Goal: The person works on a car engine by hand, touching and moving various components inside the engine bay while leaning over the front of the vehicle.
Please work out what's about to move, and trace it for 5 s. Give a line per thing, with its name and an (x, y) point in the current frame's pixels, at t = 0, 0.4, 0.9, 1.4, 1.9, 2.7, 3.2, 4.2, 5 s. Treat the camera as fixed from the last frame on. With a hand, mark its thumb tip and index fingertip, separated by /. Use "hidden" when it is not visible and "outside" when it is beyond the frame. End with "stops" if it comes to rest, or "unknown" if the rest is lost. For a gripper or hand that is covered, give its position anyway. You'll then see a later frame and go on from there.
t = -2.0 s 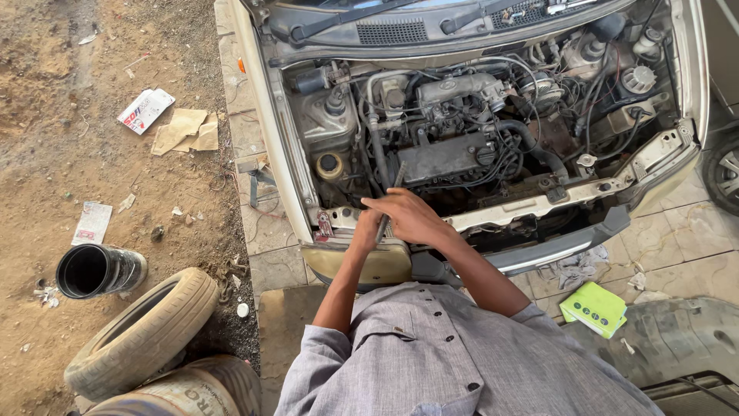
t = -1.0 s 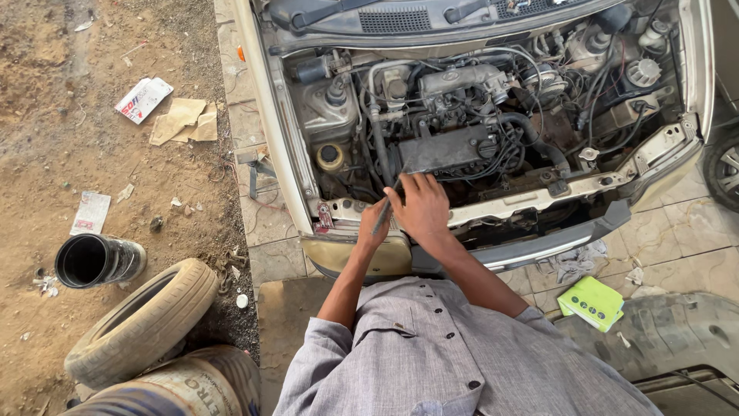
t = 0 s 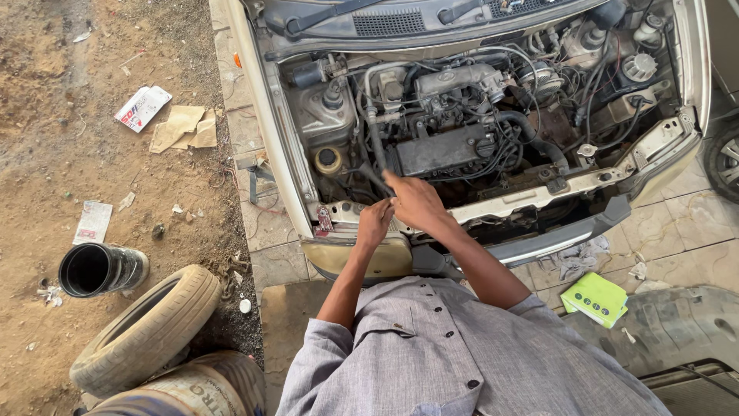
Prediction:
metal T-handle socket wrench: (385, 191) (391, 211) (388, 211) (391, 192) (393, 194) (395, 201) (387, 213) (398, 192) (385, 191)
right hand: (394, 202)/(388, 177) (391, 199)/(390, 191) (400, 203)/(388, 206) (394, 197)/(393, 174) (388, 192)/(393, 169) (391, 191)/(403, 171) (400, 202)/(387, 197) (400, 194)/(402, 157) (397, 199)/(384, 180)

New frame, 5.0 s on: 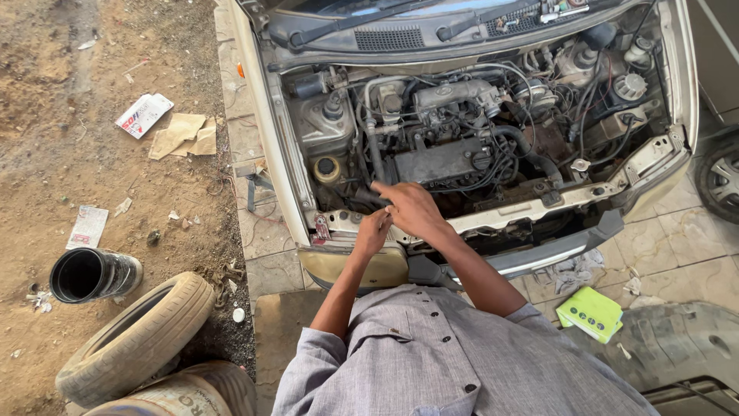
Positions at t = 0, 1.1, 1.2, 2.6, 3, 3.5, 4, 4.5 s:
metal T-handle socket wrench: (379, 201) (385, 216) (388, 212) (387, 210) (379, 218) (374, 206) (383, 201) (385, 201)
right hand: (391, 209)/(379, 189) (381, 204)/(393, 191) (386, 206)/(402, 198) (385, 203)/(397, 169) (389, 216)/(370, 210) (390, 214)/(382, 200) (389, 210)/(385, 185) (383, 206)/(388, 179)

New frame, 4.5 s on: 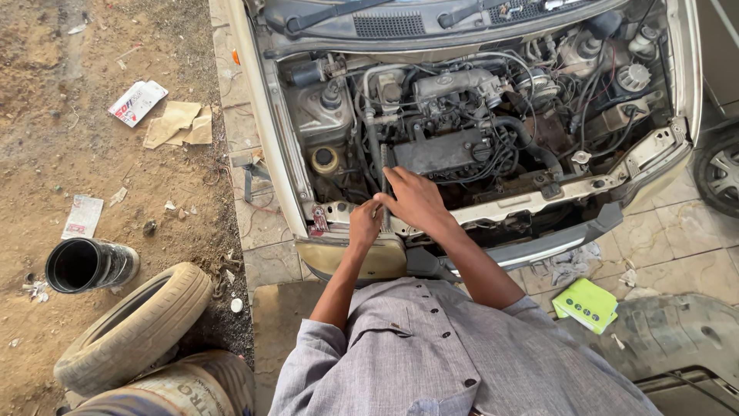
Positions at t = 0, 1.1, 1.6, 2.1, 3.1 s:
metal T-handle socket wrench: (383, 191) (321, 224) (289, 244) (291, 242) (355, 247)
left hand: (382, 208)/(381, 201) (346, 209)/(344, 207) (319, 231)/(317, 231) (323, 231)/(321, 230) (389, 243)/(386, 244)
right hand: (382, 196)/(387, 169) (384, 222)/(385, 212) (379, 221)/(380, 216) (376, 215)/(376, 211) (471, 226)/(467, 228)

